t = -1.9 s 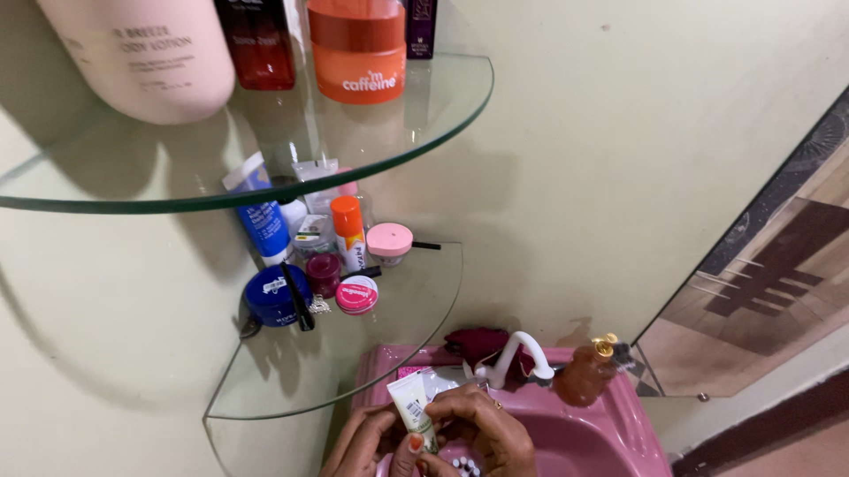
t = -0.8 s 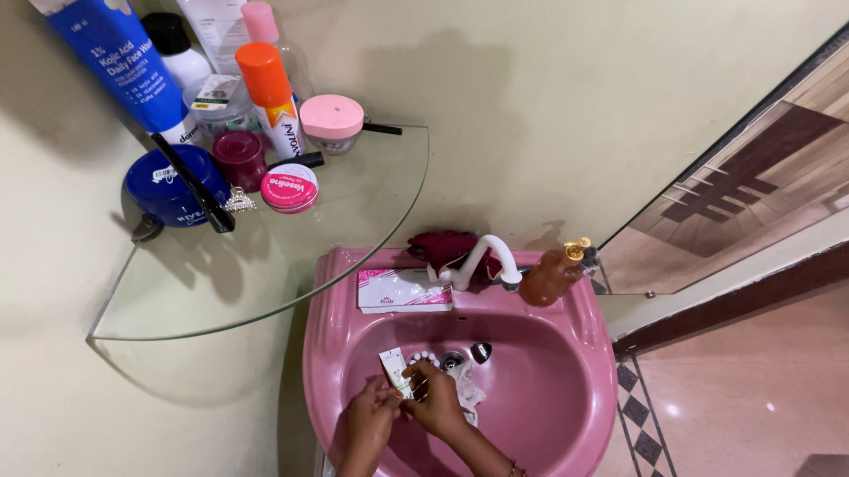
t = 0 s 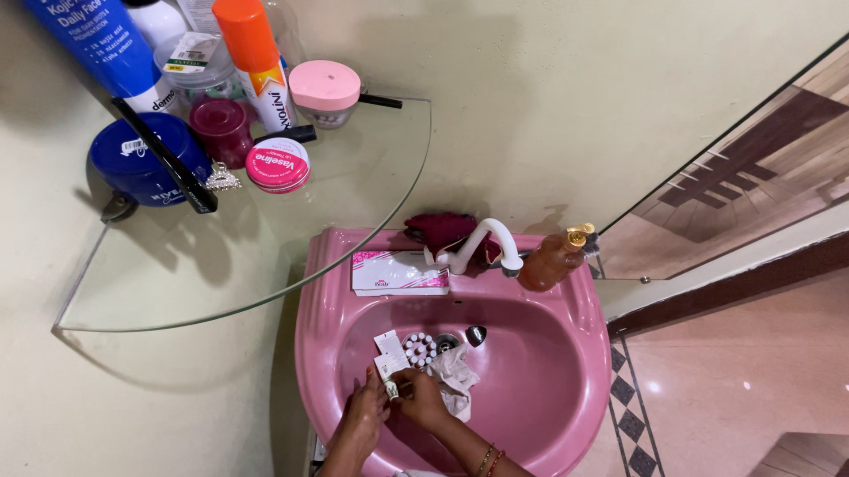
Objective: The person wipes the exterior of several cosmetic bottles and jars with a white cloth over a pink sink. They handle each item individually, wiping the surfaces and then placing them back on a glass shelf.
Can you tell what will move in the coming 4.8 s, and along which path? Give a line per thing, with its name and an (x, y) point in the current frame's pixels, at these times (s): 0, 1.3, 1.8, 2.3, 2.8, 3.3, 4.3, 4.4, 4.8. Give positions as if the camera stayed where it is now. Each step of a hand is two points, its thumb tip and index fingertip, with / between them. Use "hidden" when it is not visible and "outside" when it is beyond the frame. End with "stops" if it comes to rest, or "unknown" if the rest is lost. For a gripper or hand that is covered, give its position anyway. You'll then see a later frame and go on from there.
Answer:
black mascara stick: (166, 156) (166, 156) (166, 156) (171, 230) (199, 253) (295, 291) (389, 348) (394, 354) (391, 369)
left hand: (368, 367)/(380, 377) (393, 379)/(392, 343) (207, 313)/(181, 262) (186, 282)/(125, 231) (209, 293)/(164, 232) (314, 308)/(299, 287) (392, 374)/(386, 354) (390, 385)/(388, 357) (393, 400)/(390, 380)
right hand: (397, 400)/(392, 381) (387, 389)/(382, 362) (271, 355)/(266, 306) (173, 298)/(172, 209) (160, 292)/(156, 259) (255, 334)/(256, 308) (388, 352)/(389, 348) (391, 356)/(393, 352) (397, 373)/(396, 361)

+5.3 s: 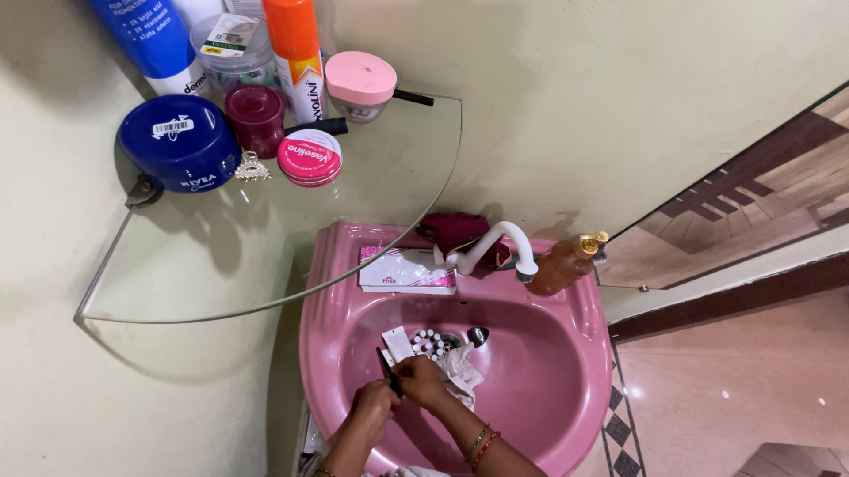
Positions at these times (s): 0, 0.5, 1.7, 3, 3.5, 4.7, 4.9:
black mascara stick: (390, 372) (388, 369) hidden hidden hidden (399, 393) (399, 393)
pink Vaseline tin: (309, 158) (309, 158) (309, 158) (309, 245) (352, 285) (398, 350) (398, 365)
left hand: (394, 399)/(396, 386) (394, 394)/(398, 383) (384, 349)/(393, 305) (302, 295)/(269, 246) (344, 320)/(316, 285) (382, 367)/(384, 340) (382, 380)/(382, 346)
right hand: (399, 380)/(394, 371) (398, 375)/(395, 371) (407, 368)/(391, 347) (310, 289)/(312, 232) (361, 337)/(371, 283) (412, 364)/(412, 341) (409, 374)/(408, 355)

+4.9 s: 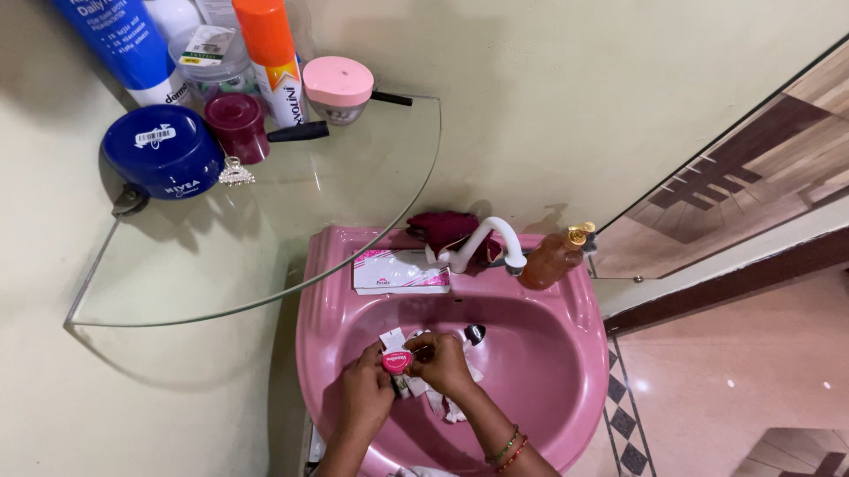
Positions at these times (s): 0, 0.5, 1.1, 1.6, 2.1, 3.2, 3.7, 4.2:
blue Nivea cream jar: (162, 152) (162, 152) (162, 152) (162, 152) (162, 152) (162, 152) (175, 199) (194, 231)
left hand: (381, 374)/(379, 341) (390, 376)/(386, 344) (389, 373)/(379, 344) (384, 379)/(381, 346) (389, 365)/(388, 336) (208, 295)/(189, 246) (184, 270)/(98, 201) (188, 267)/(135, 216)
right hand: (407, 367)/(406, 348) (402, 373)/(400, 352) (409, 375)/(399, 357) (413, 370)/(401, 354) (399, 354)/(391, 341) (297, 331)/(257, 290) (202, 302)/(104, 215) (207, 302)/(124, 260)

